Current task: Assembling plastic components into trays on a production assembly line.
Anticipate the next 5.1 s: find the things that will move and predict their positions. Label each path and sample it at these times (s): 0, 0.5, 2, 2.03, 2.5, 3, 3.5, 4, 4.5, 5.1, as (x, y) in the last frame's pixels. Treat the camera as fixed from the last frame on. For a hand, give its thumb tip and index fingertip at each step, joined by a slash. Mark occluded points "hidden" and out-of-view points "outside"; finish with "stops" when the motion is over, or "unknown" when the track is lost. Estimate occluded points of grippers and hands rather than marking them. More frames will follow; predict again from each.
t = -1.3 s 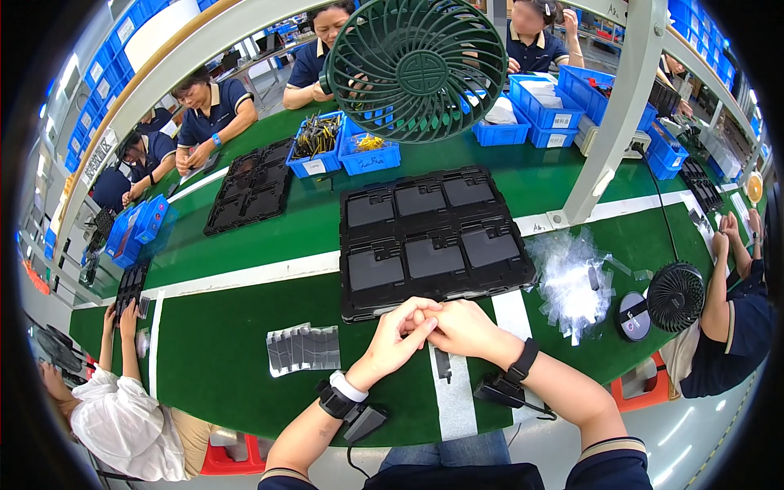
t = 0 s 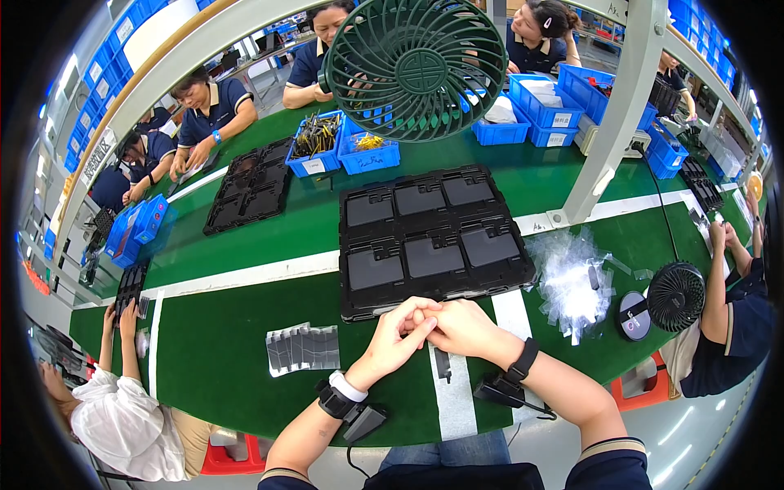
black plastic six-slot tray: hidden hidden hidden hidden hidden hidden hidden hidden (406, 142) (396, 157)
black plastic six-slot tray: hidden hidden hidden hidden hidden hidden hidden hidden (406, 155) (394, 172)
left hand: (434, 320)/(439, 306) (433, 321)/(439, 307) (433, 321)/(439, 307) (433, 321)/(439, 307) (433, 321)/(440, 306) (433, 321)/(439, 307) (434, 321)/(438, 308) (433, 320)/(440, 306) (415, 315)/(422, 304) (419, 316)/(424, 306)
right hand: (426, 329)/(427, 333) (426, 329)/(427, 333) (426, 329)/(427, 333) (426, 329)/(427, 333) (424, 332)/(428, 329) (424, 331)/(428, 329) (424, 330)/(427, 330) (425, 330)/(428, 333) (493, 211)/(499, 197) (453, 176)/(454, 172)

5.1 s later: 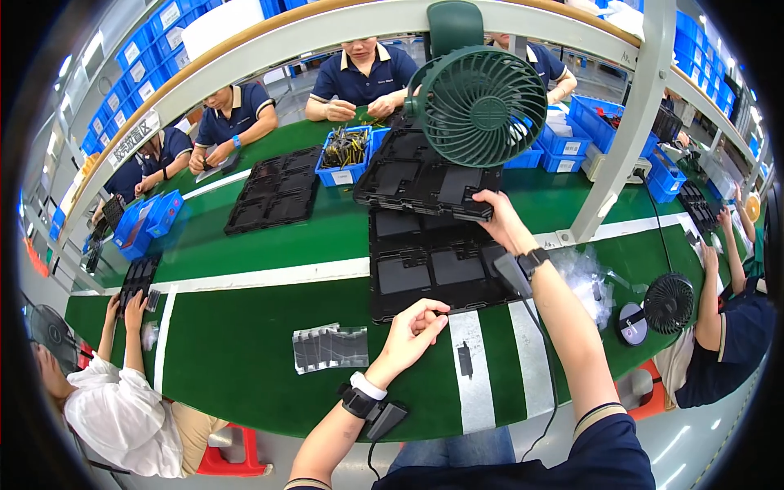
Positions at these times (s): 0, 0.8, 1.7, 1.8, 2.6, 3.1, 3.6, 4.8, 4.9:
black plastic six-slot tray: (429, 174) (379, 246) (211, 313) (214, 315) (219, 319) (199, 292) (332, 258) (423, 262) (441, 262)
black plastic six-slot tray: (426, 187) (381, 259) (216, 324) (219, 326) (223, 331) stops
flat black rectangular battery: (461, 185) (436, 269) hidden hidden hidden hidden hidden (457, 284) (485, 274)
left hand: (444, 320)/(448, 311) (327, 299)/(335, 280) (192, 364)/(197, 355) (195, 368)/(205, 362) (186, 379)/(187, 397) (157, 352)/(160, 344) (238, 310)/(246, 301) (335, 299)/(328, 278) (349, 304)/(336, 278)
right hand: (476, 195)/(477, 191) (464, 289)/(462, 279) (505, 292)/(498, 285) (507, 292)/(500, 287) (508, 297)/(504, 294) (506, 298)/(502, 295) unknown

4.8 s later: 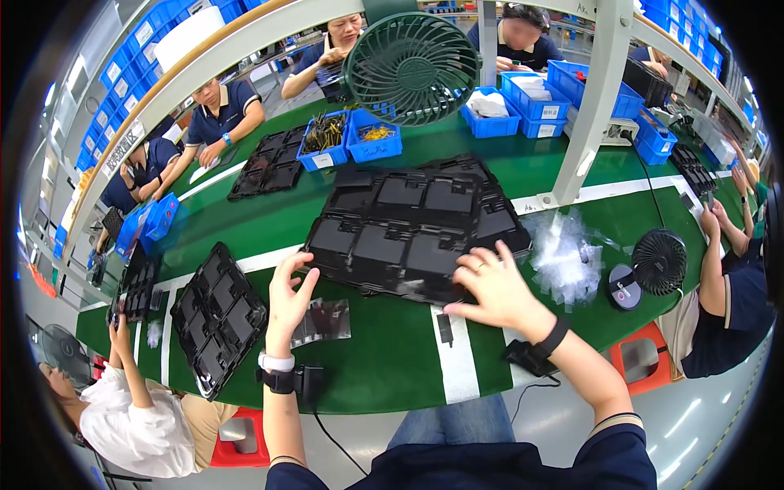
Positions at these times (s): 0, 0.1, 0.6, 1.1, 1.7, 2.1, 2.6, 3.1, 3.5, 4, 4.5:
black plastic six-slot tray: (394, 232) (414, 231) (431, 216) stops
flat black rectangular battery: (436, 254) (465, 242) (489, 215) (489, 218) (482, 222) (491, 226) (441, 290) (435, 293) (436, 293) (449, 299) (461, 322)
left hand: (317, 276)/(309, 256) (333, 280)/(319, 257) (363, 264)/(352, 246) (368, 276)/(354, 256) (435, 322)/(433, 310) (436, 319)/(437, 303) (423, 296)/(422, 280) (420, 291)/(420, 284) (423, 290)/(422, 284) (429, 298)/(434, 296) (440, 316)/(451, 310)
right hand: (450, 311)/(459, 277) (479, 281)/(495, 260) (504, 237)/(515, 229) (509, 240)/(510, 218) (491, 227)/(497, 205) (494, 234)/(500, 217) (440, 295)/(441, 281) (445, 287)/(447, 280) (442, 288)/(444, 279) (449, 298)/(436, 271) (467, 306)/(445, 285)

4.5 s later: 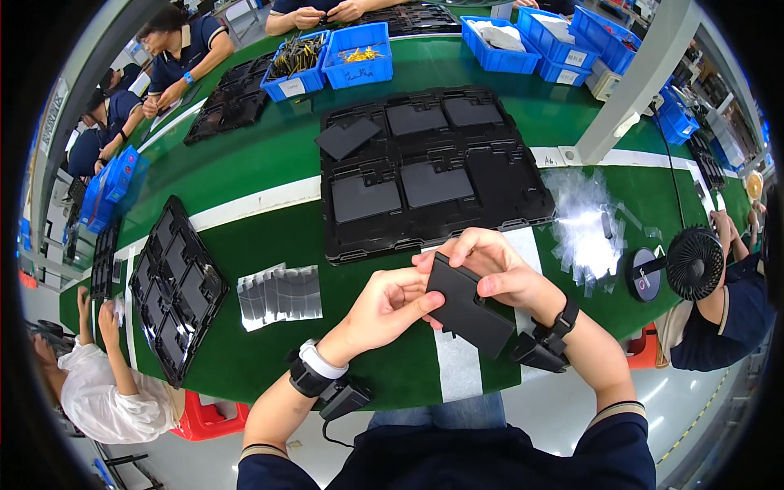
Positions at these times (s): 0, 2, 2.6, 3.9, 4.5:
flat black rectangular battery: (467, 306) (490, 343) (430, 262) (432, 290) (429, 290)
small black adhesive film strip: hidden (454, 331) (427, 237) (434, 256) (442, 247)
left hand: (440, 296)/(453, 288) (444, 332)/(443, 313) (427, 282)/(418, 264) (427, 289)/(422, 264) (411, 271)/(416, 261)

